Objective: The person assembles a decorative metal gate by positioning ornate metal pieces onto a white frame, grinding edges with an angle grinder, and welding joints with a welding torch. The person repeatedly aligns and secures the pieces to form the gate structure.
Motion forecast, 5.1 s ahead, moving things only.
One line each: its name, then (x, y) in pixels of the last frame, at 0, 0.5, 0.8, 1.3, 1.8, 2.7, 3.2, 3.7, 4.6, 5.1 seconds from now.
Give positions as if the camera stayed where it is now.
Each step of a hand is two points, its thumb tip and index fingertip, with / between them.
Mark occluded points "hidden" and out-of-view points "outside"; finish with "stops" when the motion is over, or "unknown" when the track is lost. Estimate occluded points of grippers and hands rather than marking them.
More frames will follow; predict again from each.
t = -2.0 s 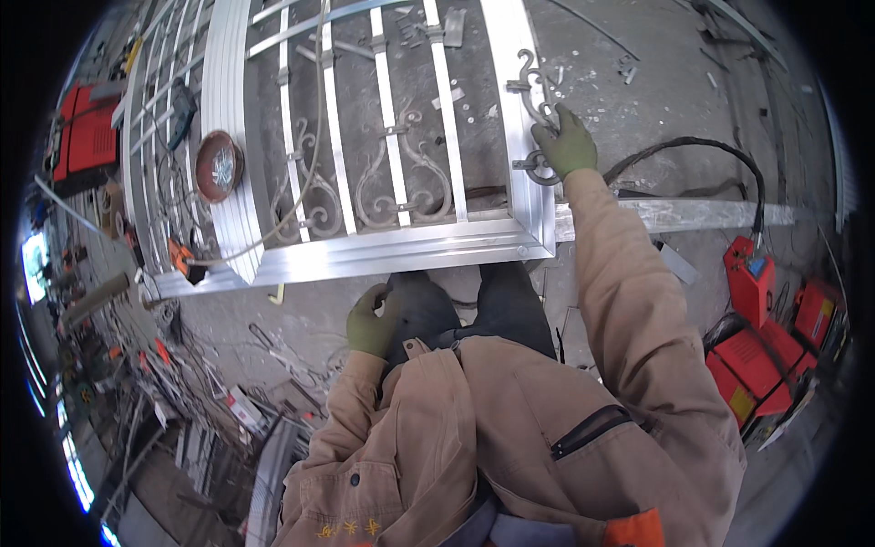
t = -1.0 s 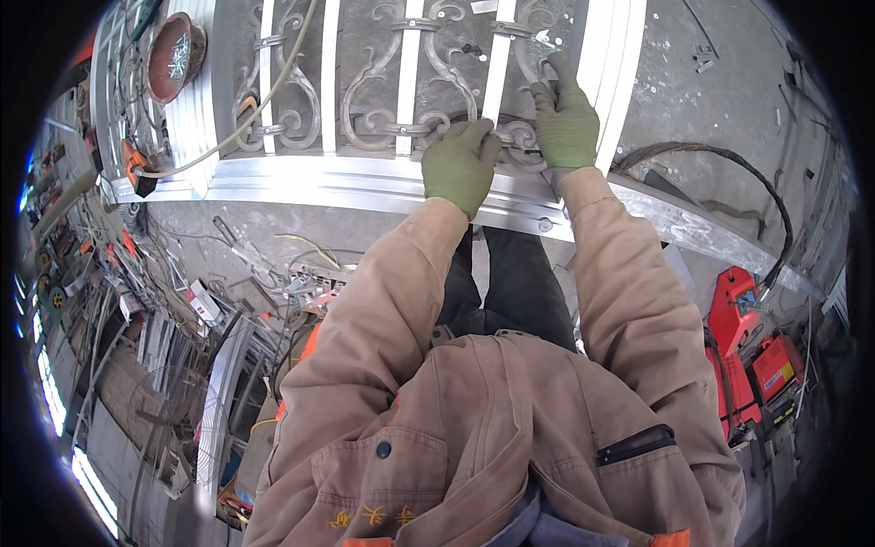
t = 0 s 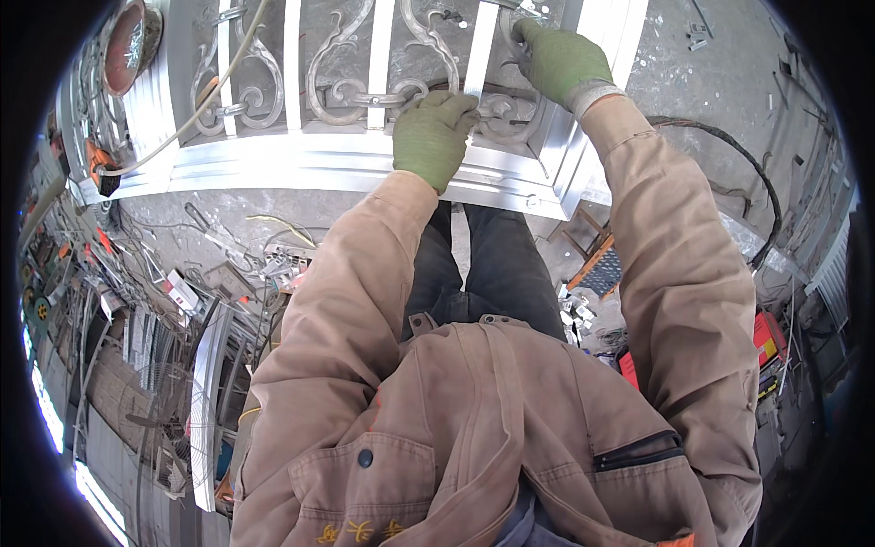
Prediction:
ornate metal scroll piece: (515, 62) (511, 60) (511, 61) (512, 63) (512, 62) (607, 48) (596, 68) (603, 15) stops
silver welding gun with black cable: (744, 283) (744, 283) (744, 283) (744, 283) (744, 283) (744, 283) (744, 283) (744, 283) (754, 263) (761, 275)
left hand: (474, 113)/(472, 102) (460, 101)/(452, 99) (472, 107)/(453, 109) (471, 106)/(454, 108) (471, 108)/(450, 113) (421, 155)/(415, 151) (403, 266)/(395, 252) (348, 236)/(343, 226) (598, 254)/(580, 243) (684, 277)/(667, 266)
right hand: (526, 57)/(523, 37) (525, 55)/(524, 37) (528, 58)/(527, 41) (532, 56)/(529, 44) (529, 57)/(533, 47) (608, 57)/(625, 39) (606, 99)/(625, 61) (555, 291)/(567, 285) (757, 245)/(747, 227) (768, 251)/(761, 239)

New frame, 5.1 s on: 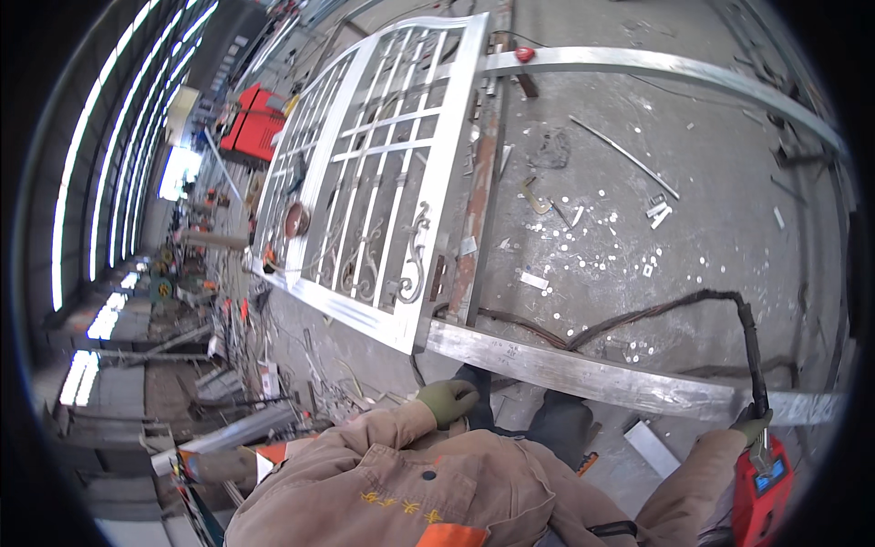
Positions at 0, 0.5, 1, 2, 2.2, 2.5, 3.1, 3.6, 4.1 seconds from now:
silver welding gun with black cable: (760, 446) (374, 256) (320, 266) (331, 266) stops
left hand: (476, 397)/(471, 391) (545, 365)/(537, 292) (462, 320)/(470, 328) (451, 294)/(466, 303) (456, 297)/(466, 305) (457, 298)/(465, 304) (470, 305)/(480, 308) (462, 299)/(470, 299) (465, 302)/(473, 302)
right hand: (774, 408)/(766, 398) (501, 309)/(501, 271) (359, 288)/(367, 272) (373, 285)/(392, 285) stops

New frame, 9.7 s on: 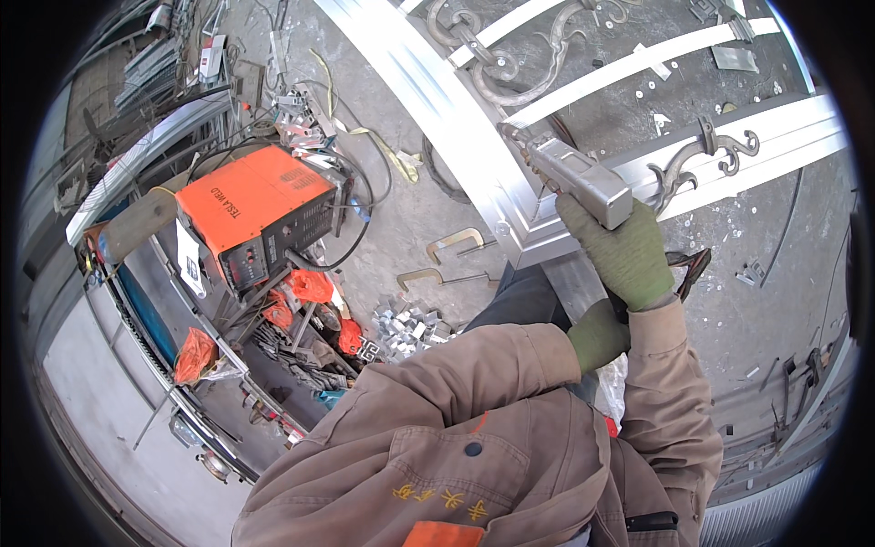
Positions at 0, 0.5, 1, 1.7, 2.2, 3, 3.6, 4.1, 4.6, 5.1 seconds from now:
silver welding gun with black cable: (581, 183) (578, 183) (582, 192) (581, 186) (579, 183) (578, 185) (618, 232) (707, 462) (576, 440) (580, 410)
left hand: (638, 330)/(640, 314) (645, 335)/(643, 318) (646, 337)/(647, 325) (642, 334)/(639, 321) (642, 333)/(639, 319) (644, 337)/(640, 322) (646, 372)/(642, 365) (653, 424)/(663, 411) (615, 439)/(633, 440) (613, 433)/(627, 432)
right hand: (561, 205)/(582, 192) (558, 204)/(587, 194) (567, 214)/(579, 200) (564, 207)/(579, 193) (562, 202)/(580, 193) (564, 207)/(585, 191) (603, 275)/(617, 242) (694, 495)/(707, 475) (586, 446)/(590, 436) (582, 417)/(589, 410)

